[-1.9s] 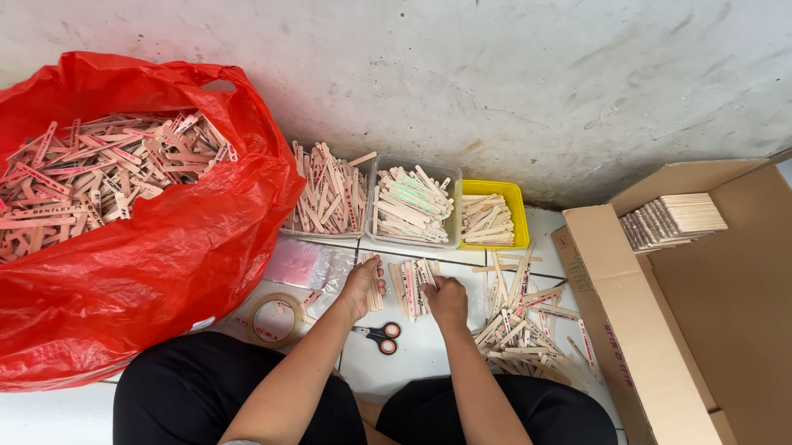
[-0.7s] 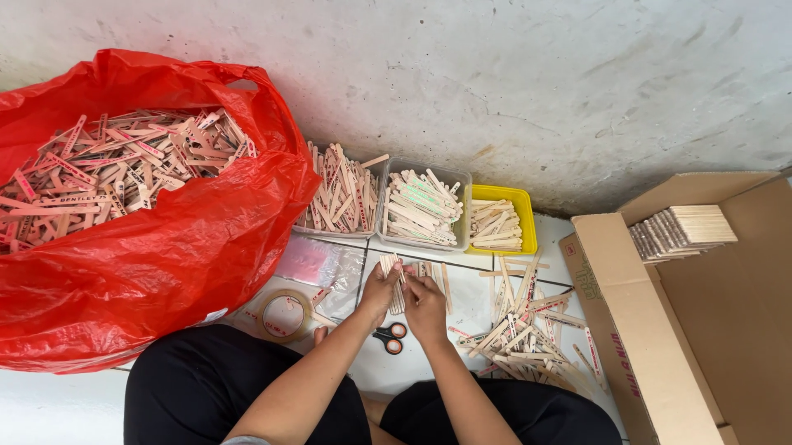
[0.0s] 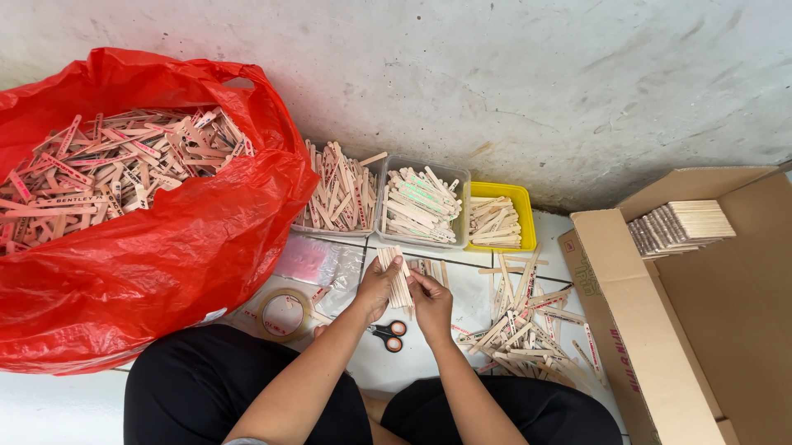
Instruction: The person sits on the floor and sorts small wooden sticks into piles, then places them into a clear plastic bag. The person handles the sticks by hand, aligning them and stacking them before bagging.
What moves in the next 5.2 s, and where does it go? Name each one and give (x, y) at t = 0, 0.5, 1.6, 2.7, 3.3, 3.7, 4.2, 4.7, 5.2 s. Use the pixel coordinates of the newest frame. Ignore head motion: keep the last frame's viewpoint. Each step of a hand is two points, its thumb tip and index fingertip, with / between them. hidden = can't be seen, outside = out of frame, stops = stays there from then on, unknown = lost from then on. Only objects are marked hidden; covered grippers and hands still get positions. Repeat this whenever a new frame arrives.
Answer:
bundle of wooden sticks: (395, 277) (389, 277) (391, 292) (379, 277) (389, 279) (390, 277) (377, 266) (384, 268) (388, 270)
left hand: (402, 254)/(402, 257) (397, 254)/(400, 253) (401, 263)/(408, 278) (390, 250)/(391, 261) (407, 258)/(401, 261) (410, 259)/(400, 259) (394, 251)/(384, 250) (402, 250)/(393, 248) (407, 254)/(400, 252)
right hand: (411, 280)/(410, 270) (405, 288)/(397, 273) (375, 337)/(409, 251) (428, 284)/(432, 280) (416, 277)/(419, 269) (408, 277)/(411, 270) (431, 272)/(434, 270) (430, 286)/(443, 273) (411, 276)/(409, 268)

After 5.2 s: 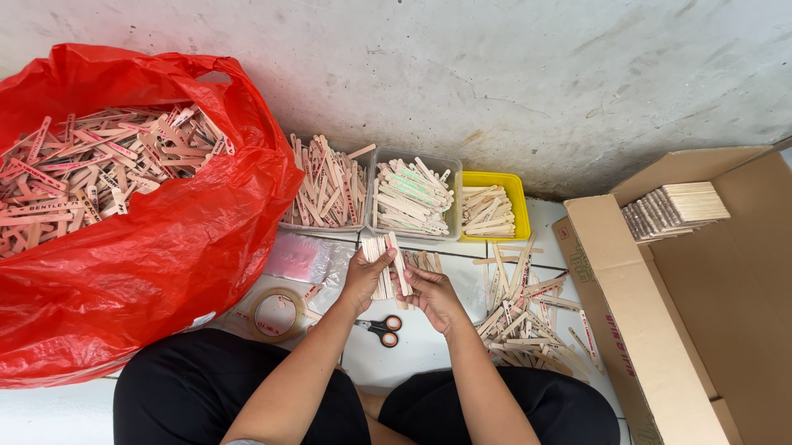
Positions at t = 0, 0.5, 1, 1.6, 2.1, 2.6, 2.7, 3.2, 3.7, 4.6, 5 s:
bundle of wooden sticks: (379, 267) (374, 266) (374, 266) (388, 281) (373, 277) (369, 272) (370, 273) (372, 276) (384, 278) stops
left hand: (398, 249)/(390, 247) (388, 245)/(384, 242) (388, 245)/(385, 239) (409, 263)/(406, 271) (394, 258)/(389, 264) (382, 252)/(379, 258) (384, 253)/(380, 259) (392, 259)/(383, 262) (400, 257)/(393, 259) (406, 261)/(401, 264) (409, 270)/(404, 268)
right hand: (402, 272)/(400, 264) (403, 272)/(407, 261) (388, 278)/(389, 269) (376, 326)/(407, 244) (436, 275)/(442, 268) (421, 280)/(426, 271) (422, 279)/(427, 272) (427, 273)/(429, 269) (399, 275)/(400, 269) (380, 329)/(410, 242) (381, 333)/(411, 240)

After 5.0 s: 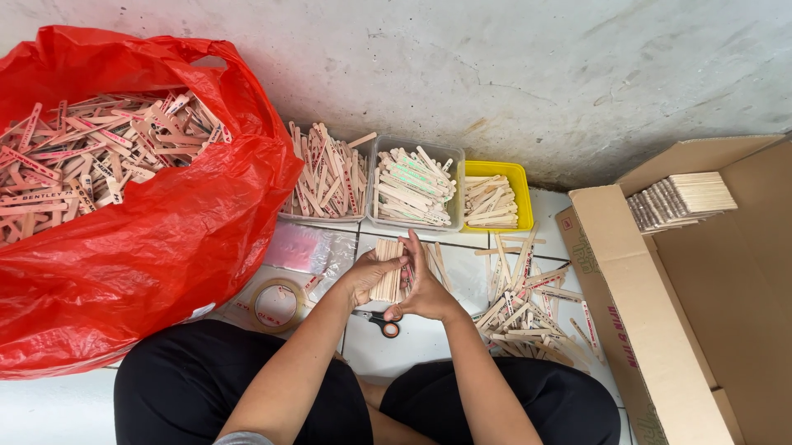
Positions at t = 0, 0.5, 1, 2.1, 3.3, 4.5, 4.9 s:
bundle of wooden sticks: (389, 271) (382, 263) (375, 259) (371, 262) (390, 269) (386, 269) (376, 257)
left hand: (409, 261)/(404, 259) (404, 251)/(397, 245) (383, 242)/(376, 240) (388, 242)/(378, 244) (409, 261)/(403, 256) (409, 260)/(403, 256) (393, 241)/(382, 239)
right hand: (381, 325)/(412, 231) (384, 299)/(411, 238) (404, 266)/(415, 245) (419, 270)/(421, 267) (390, 314)/(414, 230) (382, 311)/(405, 232) (392, 263)/(393, 257)

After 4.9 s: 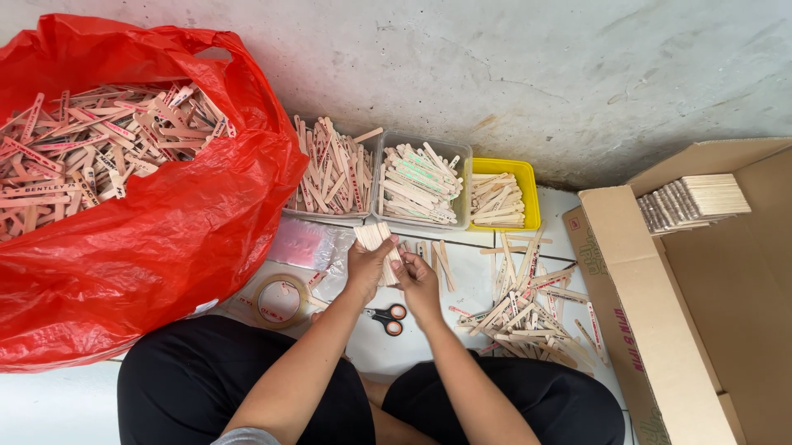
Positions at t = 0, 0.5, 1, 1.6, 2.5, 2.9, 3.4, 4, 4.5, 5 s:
bundle of wooden sticks: (380, 253) (399, 258) (409, 261) (410, 263) (472, 249) (466, 254) (460, 253) (441, 262) (410, 266) (384, 268)
small clear plastic bag: hidden hidden hidden hidden (350, 252) (354, 253) (348, 251) (344, 250) (340, 245) (316, 241)
left hand: (398, 237)/(387, 235) (407, 244)/(400, 242) (387, 235)/(400, 230) (385, 242)/(398, 239) (374, 269)/(369, 263) (364, 267)/(362, 246) (367, 274)/(363, 270) (365, 275)/(363, 271) (361, 255)/(362, 258) (290, 214)/(300, 212)
right hand: (396, 260)/(397, 254) (423, 260)/(430, 260) (435, 245)/(436, 258) (429, 248)/(434, 253) (495, 235)/(499, 249) (485, 239)/(489, 251) (481, 236)/(484, 248) (453, 245)/(454, 258) (415, 247)/(417, 262) (387, 251)/(391, 263)

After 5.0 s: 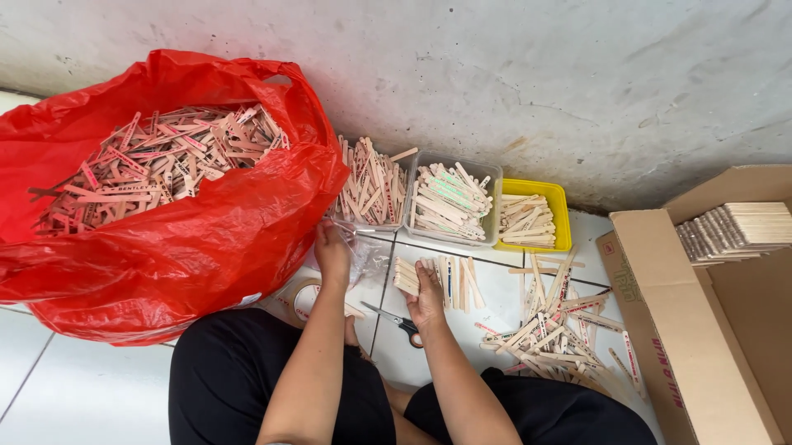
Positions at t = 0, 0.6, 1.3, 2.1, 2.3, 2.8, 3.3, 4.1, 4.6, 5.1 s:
bundle of wooden sticks: (415, 278) (458, 256) (462, 273) (451, 271) (455, 270) (452, 267) (455, 263) (470, 274) (484, 266) (489, 264)
small clear plastic bag: (353, 247) (445, 259) (433, 255) (442, 276) (445, 288) (445, 293) (445, 297) (412, 256) (422, 258) (425, 259)
left hand: (331, 221)/(340, 220) (421, 248)/(437, 258) (447, 289)/(440, 282) (444, 288)/(443, 274) (455, 296)/(451, 273) (457, 309)/(452, 291) (457, 295)/(451, 289) (429, 244)/(427, 251) (450, 262)/(445, 265) (450, 263)/(446, 265)
right hand: (418, 262)/(421, 274) (473, 235)/(479, 244) (472, 247)/(477, 254) (463, 246)/(469, 254) (469, 245)/(475, 252) (464, 243)/(472, 250) (467, 239)/(475, 247) (482, 248)/(492, 256) (501, 248)/(509, 257) (506, 248)/(513, 258)

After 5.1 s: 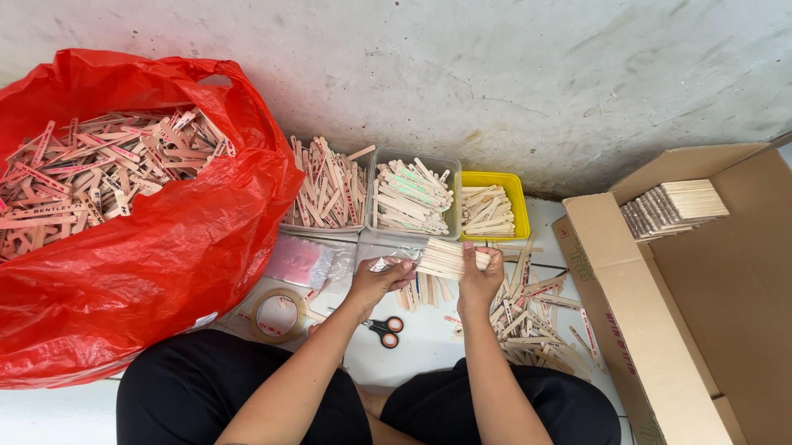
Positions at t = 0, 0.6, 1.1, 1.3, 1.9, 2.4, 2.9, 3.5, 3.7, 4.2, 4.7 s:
bundle of wooden sticks: (452, 260) (455, 262) (437, 271) (435, 270) (439, 268) (427, 271) (434, 268) (372, 265) (373, 265) (381, 263) (397, 277)
small clear plastic bag: (389, 260) (387, 262) (384, 256) (383, 254) (398, 260) (391, 259) (394, 253) (363, 258) (372, 264) (381, 264) (397, 278)
left hand: (414, 262)/(411, 264) (411, 258)/(408, 263) (412, 261)/(406, 252) (408, 262)/(404, 251) (406, 259)/(415, 259) (427, 264)/(430, 263) (407, 263)/(392, 253) (382, 250)/(378, 247) (390, 248)/(387, 246) (406, 262)/(398, 262) (414, 288)/(404, 280)
right hand: (467, 242)/(475, 251) (474, 249)/(482, 262) (457, 260)/(462, 272) (455, 261)/(460, 273) (453, 256)/(462, 268) (452, 260)/(457, 271) (453, 256)/(457, 266) (394, 285)/(396, 259) (392, 290)/(396, 266) (399, 285)/(409, 261) (414, 269)/(412, 272)

